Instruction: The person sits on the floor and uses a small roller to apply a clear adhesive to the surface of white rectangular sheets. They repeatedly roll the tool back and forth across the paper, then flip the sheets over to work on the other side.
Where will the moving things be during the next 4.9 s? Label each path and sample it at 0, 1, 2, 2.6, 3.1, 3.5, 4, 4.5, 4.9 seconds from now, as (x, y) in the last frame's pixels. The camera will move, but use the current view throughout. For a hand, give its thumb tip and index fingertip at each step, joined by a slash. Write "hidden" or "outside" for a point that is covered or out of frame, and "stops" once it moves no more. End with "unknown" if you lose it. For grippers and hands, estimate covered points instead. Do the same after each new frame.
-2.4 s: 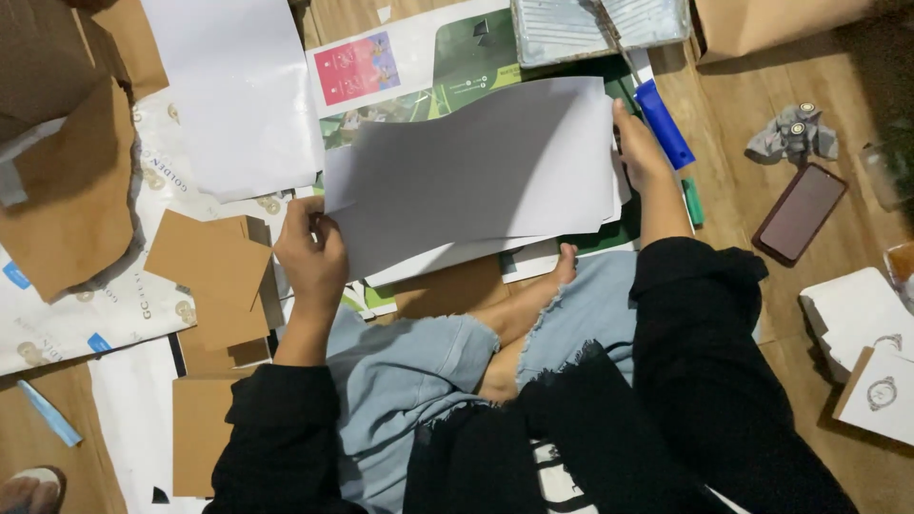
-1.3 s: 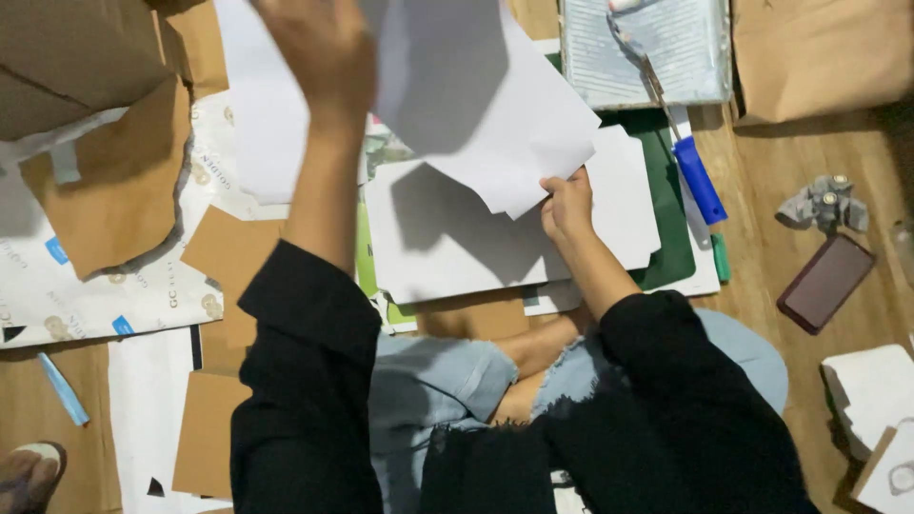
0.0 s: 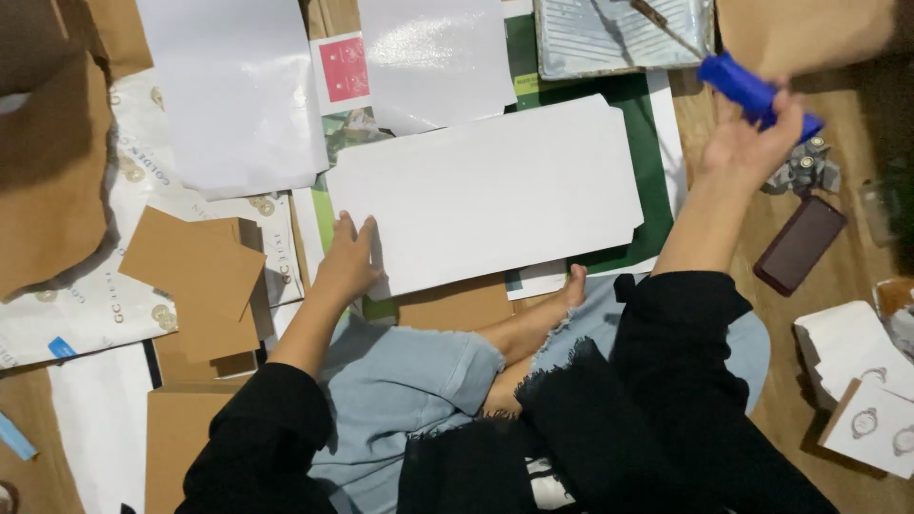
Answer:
small paint roller with blue handle: (695, 54) (674, 31) (710, 182) (710, 182) (535, 162) (658, 123) (767, 88) (745, 131) (725, 170)
left hand: (381, 274)/(370, 219) (371, 270)/(381, 221) (353, 259)/(358, 215) (352, 267)/(358, 215) (348, 282)/(351, 222) (357, 279)/(351, 221) (354, 275)/(349, 219) (343, 274)/(349, 218) (346, 272)/(350, 213)
right hand: (771, 104)/(793, 102) (669, 47)/(680, 39) (844, 110)/(794, 141) (840, 93)/(812, 134) (586, 88)/(597, 102) unknown

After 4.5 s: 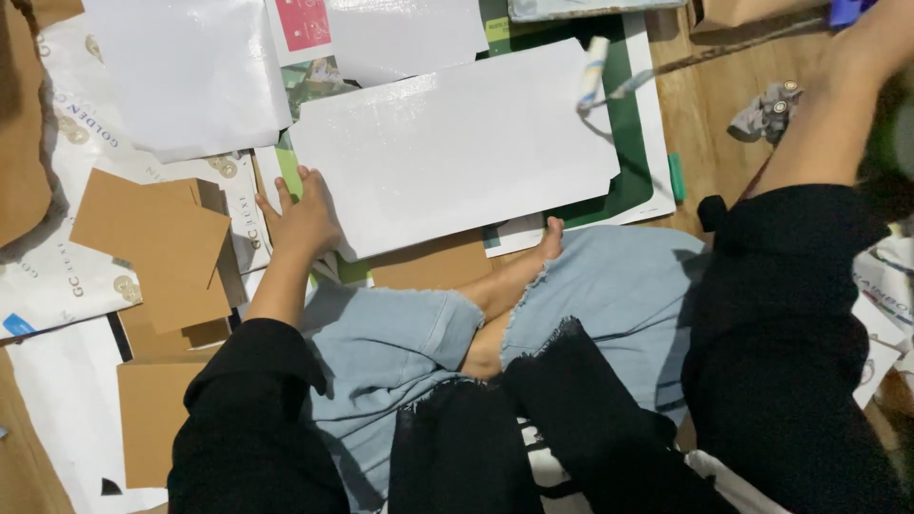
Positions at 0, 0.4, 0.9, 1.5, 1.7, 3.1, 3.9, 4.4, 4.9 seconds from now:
small paint roller with blue handle: (717, 67) (695, 107) (588, 190) (629, 180) (735, 166) hidden hidden (736, 89) (680, 156)
left hand: (311, 236)/(314, 177) (315, 233)/(314, 172) (324, 231)/(309, 171) (320, 234)/(315, 174) (312, 235)/(309, 169) (323, 232)/(311, 171) (320, 230)/(310, 172) (321, 228)/(311, 169) (308, 212)/(322, 185)

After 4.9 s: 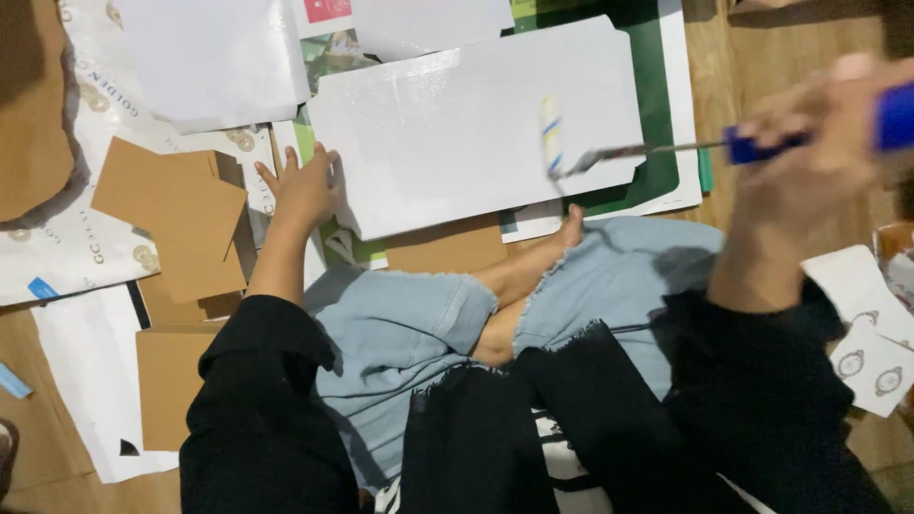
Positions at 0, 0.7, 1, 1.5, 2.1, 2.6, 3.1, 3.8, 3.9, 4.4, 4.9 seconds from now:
small paint roller with blue handle: (707, 146) (605, 186) (442, 190) (426, 147) (441, 65) (433, 62) (731, 110) (703, 130) (751, 135) (629, 119) (636, 111)
left hand: (320, 190)/(335, 163) (304, 177)/(320, 132) (237, 152)/(227, 109) (203, 142)/(185, 99) (195, 133)/(173, 97) (215, 130)/(200, 94) (295, 126)/(283, 128) (302, 132)/(305, 144) (302, 132)/(301, 142) (305, 129)/(308, 131) (322, 140)/(325, 140)
right hand: (859, 83)/(826, 118) (671, 119)/(686, 137) (475, 118)/(500, 133) (455, 62)/(480, 72) outside outside (878, 25)/(855, 59) (844, 57)/(834, 76) outside/(882, 93) (735, 32)/(730, 64) unknown

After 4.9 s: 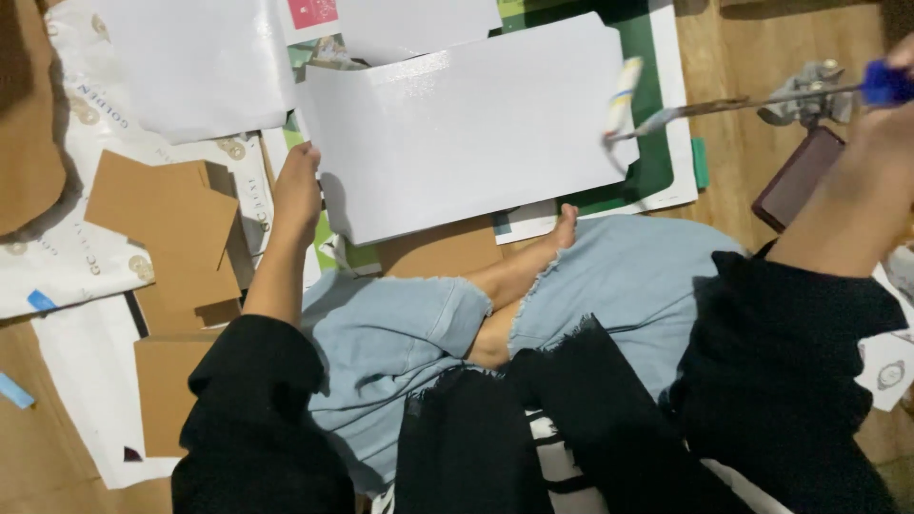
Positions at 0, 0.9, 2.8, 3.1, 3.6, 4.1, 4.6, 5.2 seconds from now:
small paint roller with blue handle: (623, 116) (637, 99) (679, 40) stops
left hand: (309, 155)/(314, 155) (259, 152)/(291, 169) unknown

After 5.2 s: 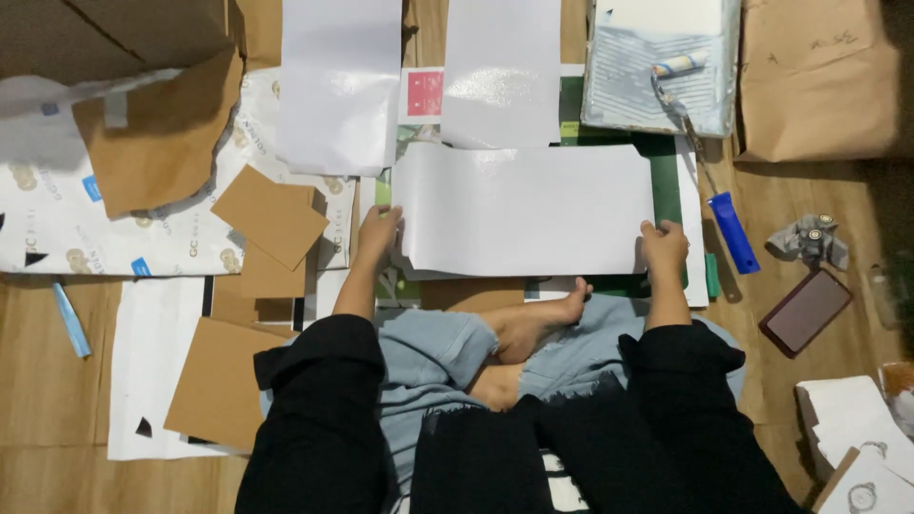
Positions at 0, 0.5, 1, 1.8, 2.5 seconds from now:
small paint roller with blue handle: (707, 174) (707, 174) (707, 174) (659, 116) (688, 125)
left hand: (403, 208)/(390, 208) (399, 220)/(389, 204) (391, 227)/(386, 214) (391, 227)/(389, 218) (401, 221)/(383, 201)
right hand: (647, 224)/(664, 225) (648, 225)/(665, 225) (739, 224)/(713, 242) (662, 147)/(667, 133) (799, 136)/(781, 117)

